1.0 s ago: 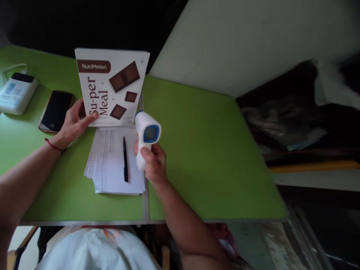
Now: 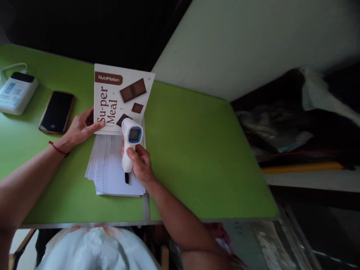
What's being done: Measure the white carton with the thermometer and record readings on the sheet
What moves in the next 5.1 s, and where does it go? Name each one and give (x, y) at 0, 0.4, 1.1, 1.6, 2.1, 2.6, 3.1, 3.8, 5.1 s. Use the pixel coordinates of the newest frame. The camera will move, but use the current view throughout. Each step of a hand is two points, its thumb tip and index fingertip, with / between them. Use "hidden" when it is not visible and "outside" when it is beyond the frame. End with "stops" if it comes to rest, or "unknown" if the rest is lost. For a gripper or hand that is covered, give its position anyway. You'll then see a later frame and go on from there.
white Super Meal carton: (122, 100) (122, 100) (122, 99) (122, 100) (123, 100) (123, 98) (114, 89) (117, 91) (117, 91)
white and blue infrared thermometer: (130, 143) (129, 143) (130, 143) (131, 144) (131, 144) (138, 142) (148, 134) (151, 140) (151, 140)
black pen: (127, 176) (127, 176) (127, 176) (127, 176) (127, 176) (127, 176) (127, 176) (127, 176) (143, 160)
left hand: (107, 127)/(106, 114) (108, 128)/(106, 113) (108, 128)/(106, 114) (107, 128)/(105, 113) (107, 128)/(104, 113) (106, 124)/(102, 108) (98, 119)/(90, 97) unknown
right hand: (126, 148)/(124, 153) (125, 148)/(124, 152) (124, 150)/(123, 152) (125, 149)/(124, 152) (125, 150)/(125, 152) (134, 147)/(132, 144) (144, 142)/(149, 139) (123, 154)/(127, 149) (121, 156)/(124, 157)

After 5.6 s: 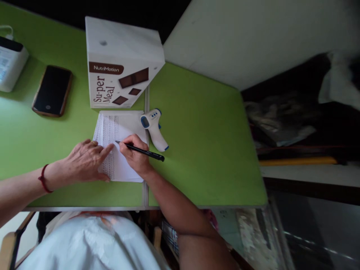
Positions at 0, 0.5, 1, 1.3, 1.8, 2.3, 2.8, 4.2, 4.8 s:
white Super Meal carton: (122, 64) (122, 64) (122, 64) (122, 64) (122, 64) (122, 64) (122, 64) (122, 64) (120, 72)
white and blue infrared thermometer: (154, 127) (154, 127) (154, 127) (154, 127) (154, 127) (154, 127) (154, 127) (151, 123) (136, 131)
black pen: (141, 151) (142, 150) (142, 150) (142, 149) (143, 149) (146, 147) (147, 148) (132, 163) (132, 163)
right hand: (120, 142)/(123, 147) (121, 142)/(124, 147) (122, 141)/(125, 147) (123, 141)/(126, 146) (123, 141)/(126, 146) (127, 140)/(129, 145) (127, 140)/(129, 145) (143, 129)/(150, 120) (133, 140)/(129, 142)

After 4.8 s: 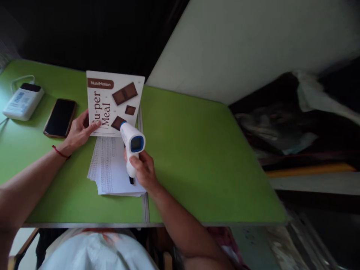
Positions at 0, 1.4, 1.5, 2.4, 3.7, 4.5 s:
white Super Meal carton: (114, 103) (118, 107) (118, 107) (117, 106) (111, 94) (111, 94)
white and blue infrared thermometer: (132, 147) (125, 148) (125, 147) (125, 148) (145, 141) (145, 141)
black pen: (132, 178) (132, 178) (132, 178) (132, 178) (132, 178) (147, 159)
left hand: (102, 122)/(100, 116) (106, 128)/(104, 122) (106, 128)/(104, 122) (105, 126)/(103, 119) (104, 155)/(103, 152) (112, 190)/(116, 171)
right hand: (129, 155)/(127, 157) (120, 155)/(120, 155) (120, 154)/(120, 155) (121, 156)/(122, 156) (125, 157)/(129, 154) (133, 152)/(128, 150)

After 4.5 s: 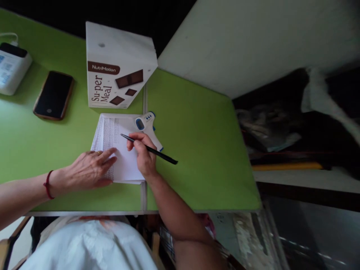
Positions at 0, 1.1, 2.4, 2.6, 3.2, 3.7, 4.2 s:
black pen: (149, 149) (140, 153) (144, 152) stops
right hand: (134, 141)/(129, 138) (122, 146)/(124, 150) (126, 145)/(127, 149) stops

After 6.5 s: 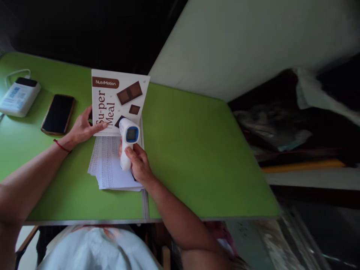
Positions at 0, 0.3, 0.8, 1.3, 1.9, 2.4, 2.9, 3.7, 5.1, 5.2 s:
white Super Meal carton: (119, 103) (119, 102) (119, 102) (118, 99) (103, 85) (112, 89) stops
white and blue infrared thermometer: (128, 141) (127, 141) (127, 141) (129, 142) (139, 136) stops
black pen: (134, 176) (134, 176) (134, 176) (134, 176) (134, 176) (134, 176) (130, 158) (145, 158) (139, 159) (138, 159)
left hand: (109, 126)/(103, 111) (109, 126)/(104, 112) (107, 129)/(101, 113) (107, 125)/(100, 116) (98, 113)/(89, 104) (99, 117)/(89, 101) (95, 127)/(82, 120) (114, 185)/(121, 168) (114, 184)/(117, 166) (114, 185)/(117, 166)
right hand: (125, 148)/(120, 148) (124, 148)/(121, 150) (123, 149)/(121, 150) (126, 151)/(121, 150) (135, 143)/(135, 140) (137, 144)/(144, 139) (128, 152)/(123, 146) (123, 153)/(123, 151) (120, 154)/(121, 156) (120, 154)/(121, 157)

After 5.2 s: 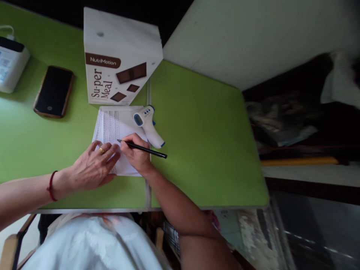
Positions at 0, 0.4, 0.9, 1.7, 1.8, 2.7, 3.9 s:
white and blue infrared thermometer: (148, 124) (148, 124) (148, 124) (148, 124) (148, 124) (148, 124) (142, 120)
black pen: (142, 148) (143, 147) (143, 147) (146, 147) (145, 147) (145, 148) (126, 148)
right hand: (122, 141)/(123, 144) (123, 141)/(123, 144) (123, 141)/(124, 144) (126, 140)/(127, 144) (126, 140)/(126, 144) (125, 140)/(125, 143) (138, 129)/(147, 121)

